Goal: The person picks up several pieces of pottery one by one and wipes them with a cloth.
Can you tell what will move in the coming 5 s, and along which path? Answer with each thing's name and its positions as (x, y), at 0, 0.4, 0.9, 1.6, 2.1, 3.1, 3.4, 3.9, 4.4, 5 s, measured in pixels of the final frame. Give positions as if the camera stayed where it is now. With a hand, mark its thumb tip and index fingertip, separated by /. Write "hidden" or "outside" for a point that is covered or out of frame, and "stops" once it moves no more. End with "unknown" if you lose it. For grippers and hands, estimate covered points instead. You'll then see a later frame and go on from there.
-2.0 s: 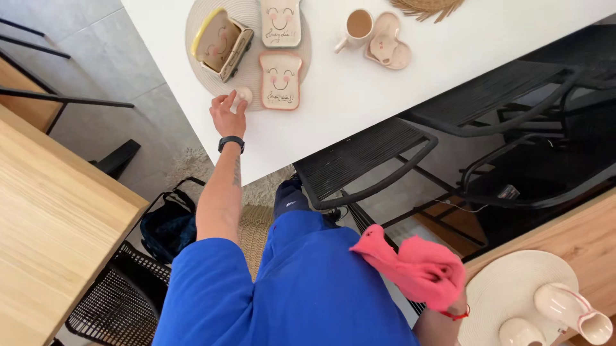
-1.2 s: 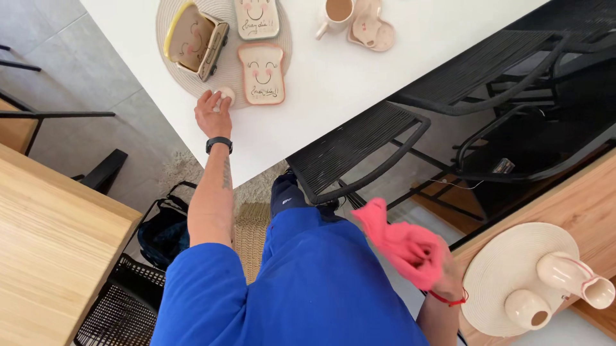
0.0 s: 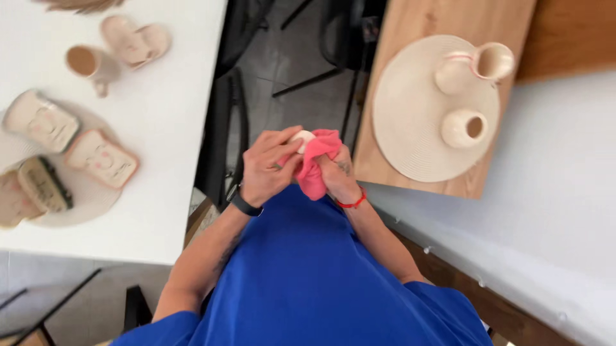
pink cloth: (318, 161) (343, 170) (383, 170) (406, 175) (443, 169) (369, 187) (360, 179) (371, 187) (369, 181) (375, 178)
small cream ceramic lid: (303, 140) (357, 144) (401, 148) (435, 150) (450, 154) (394, 162) (381, 156) (386, 162) (395, 150) (397, 152)
left hand: (303, 154)/(306, 145) (352, 158)/(358, 149) (403, 161)/(402, 135) (444, 162)/(451, 135) (437, 161)/(455, 140) (399, 171)/(415, 160) (382, 168)/(401, 154) (395, 169)/(412, 160) (404, 167)/(412, 143) (408, 168)/(418, 145)
right hand: (307, 147)/(304, 156) (348, 150)/(340, 152) (390, 160)/(381, 161) (422, 160)/(414, 161) (442, 158)/(436, 151) (388, 164)/(382, 155) (377, 159)/(375, 147) (381, 163)/(371, 152) (384, 151)/(379, 137) (394, 150)/(385, 134)

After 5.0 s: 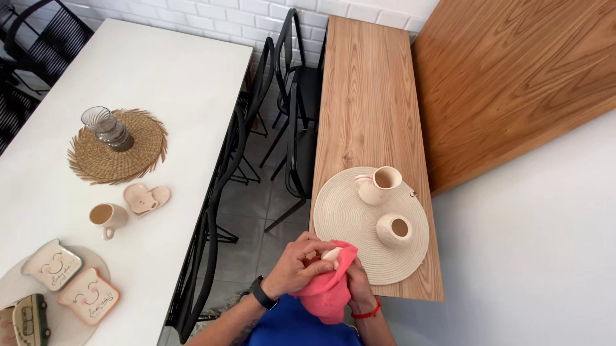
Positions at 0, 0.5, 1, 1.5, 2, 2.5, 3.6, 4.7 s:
pink cloth: (328, 286) (326, 285) (344, 283) (368, 286) (385, 277) (379, 279) (341, 260) (337, 261)
small cream ceramic lid: (331, 256) (333, 249) (356, 240) (396, 227) (396, 229) (404, 225) (401, 219) (417, 205)
round cream sugar bowl: (395, 230) (395, 230) (395, 230) (395, 230) (395, 230) (395, 230) (394, 222) (411, 209)
left hand: (333, 265)/(338, 245) (329, 257)/(337, 235) (356, 247)/(360, 235) (398, 233)/(399, 224) (395, 235)/(397, 224) (394, 242)/(395, 218) (345, 281)/(354, 256) (346, 280)/(356, 254)
right hand: (338, 257)/(331, 245) (336, 260)/(332, 248) (349, 279)/(344, 280) (367, 289)/(360, 292) (388, 281)/(382, 285) (384, 277)/(376, 278) (377, 235)/(409, 210) (381, 212)/(425, 186)

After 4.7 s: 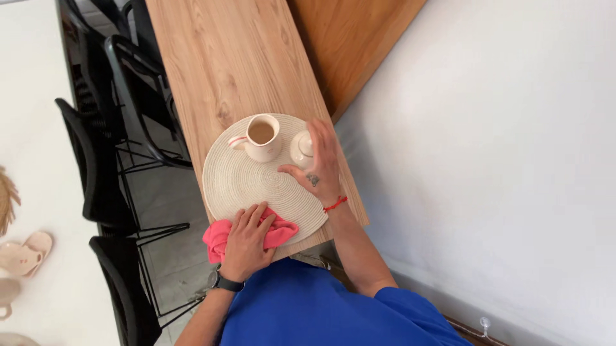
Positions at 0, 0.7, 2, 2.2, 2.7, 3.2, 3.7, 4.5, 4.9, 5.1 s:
pink cloth: (252, 236) (252, 233) (267, 217) (267, 217) (267, 217) (267, 217) (267, 217) (267, 217) (266, 215) (262, 218)
cream ceramic pitcher: (262, 138) (250, 133) (251, 126) stops
cream ceramic mug: outside outside outside outside outside outside outside (4, 308) outside outside
left hand: (273, 246)/(274, 216) (275, 246)/(276, 216) (272, 233)/(259, 200) (252, 237)/(237, 204) (198, 280)/(190, 268) (147, 285)/(139, 276) (58, 294)/(32, 305) (29, 314)/(42, 317) (2, 334)/(29, 328) (8, 316)/(35, 319)
right hand: (275, 168)/(309, 121) (241, 144)/(246, 114) (231, 301)/(205, 283) (200, 298)/(180, 295) (177, 313)/(166, 298) (190, 298)/(184, 290) (209, 284)/(204, 276) (268, 235)/(272, 216) (275, 205)/(271, 182) (274, 209)/(278, 183)

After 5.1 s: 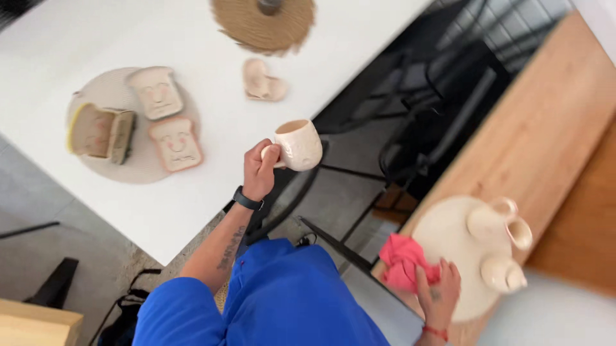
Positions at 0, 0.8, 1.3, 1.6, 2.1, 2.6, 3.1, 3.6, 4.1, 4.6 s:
pink cloth: (405, 262) (433, 277) (439, 279) (410, 264) (417, 281) (406, 298) (438, 285) (436, 280) (421, 315) (444, 311)
cream ceramic mug: (297, 145) (460, 249) (469, 264) (483, 277) (466, 304) (456, 313) (484, 315) (499, 314) (508, 310) (499, 306)
left hand: (276, 144)/(278, 161) (431, 261)/(418, 249) (439, 273)/(426, 260) (449, 281)/(434, 262) (443, 290)/(430, 271) (438, 312)/(428, 281) (460, 305)/(438, 292) (441, 317)/(421, 307) (450, 301)/(432, 279) (442, 302)/(430, 285)
right hand: (420, 269)/(443, 260) (458, 283)/(446, 279) (461, 301)/(465, 278) (422, 290)/(425, 271) (424, 281)/(429, 259) (398, 280)/(404, 267) (427, 283)/(441, 266) (425, 266)/(433, 256) (429, 282)/(439, 270) (455, 295)/(472, 274)

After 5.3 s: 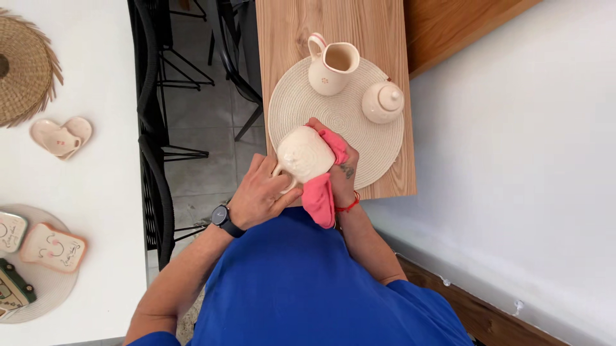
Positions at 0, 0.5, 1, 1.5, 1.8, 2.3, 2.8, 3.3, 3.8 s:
pink cloth: (321, 187) (324, 207) (307, 220) (310, 215) (319, 217) (310, 231) (293, 246) (289, 220) (251, 191)
cream ceramic mug: (305, 154) (307, 159) (287, 182) (293, 184) (304, 171) (292, 182) (264, 203) (235, 184) (220, 186)
left hand: (302, 190)/(280, 191) (301, 185)/(283, 178) (300, 214)/(275, 210) (295, 215)/(272, 215) (300, 208)/(276, 206) (284, 211)/(261, 208) (266, 245)/(240, 226) (185, 181)/(208, 197) (167, 196)/(193, 210)
right hand: (311, 141)/(313, 125) (304, 144)/(304, 122) (292, 197)/(287, 171) (293, 186)/(297, 157) (298, 172)/(303, 145) (291, 173)/(297, 148) (274, 202)/(274, 185) (278, 178)/(272, 167) (257, 161)/(260, 154)

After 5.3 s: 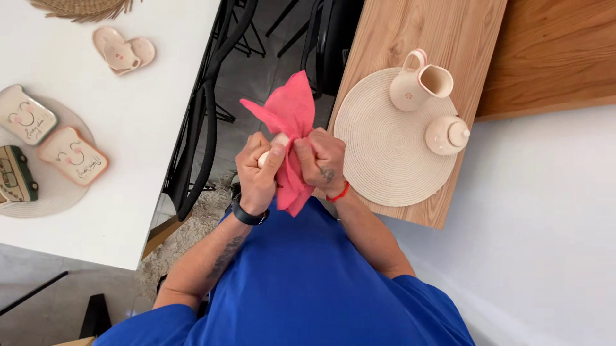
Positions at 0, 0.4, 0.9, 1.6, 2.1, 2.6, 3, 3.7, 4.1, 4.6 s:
pink cloth: (291, 135) (298, 134) (316, 167) (304, 178) (301, 176) (297, 148) (339, 113) (347, 112) (368, 153) (328, 160)
cream ceramic mug: (275, 149) (278, 136) (308, 160) (290, 191) (293, 185) (297, 177) (328, 144) (352, 141) (337, 165) (310, 173)
left hand: (277, 145)/(270, 172) (266, 139)/(273, 162) (290, 138)/(278, 160) (302, 142)/(302, 169) (311, 147)/(303, 170) (317, 185)/(284, 190) (323, 188)/(301, 179) (333, 168)/(317, 161) (329, 188)/(299, 187) (315, 192)/(303, 191)
right hand: (295, 140)/(305, 161) (285, 163)/(286, 135) (335, 158)/(331, 119) (304, 194)/(289, 147) (285, 163)/(287, 145) (293, 161)/(294, 133) (343, 134)/(353, 109) (359, 142)/(351, 133) (355, 175)/(359, 143) (317, 183)/(321, 152)

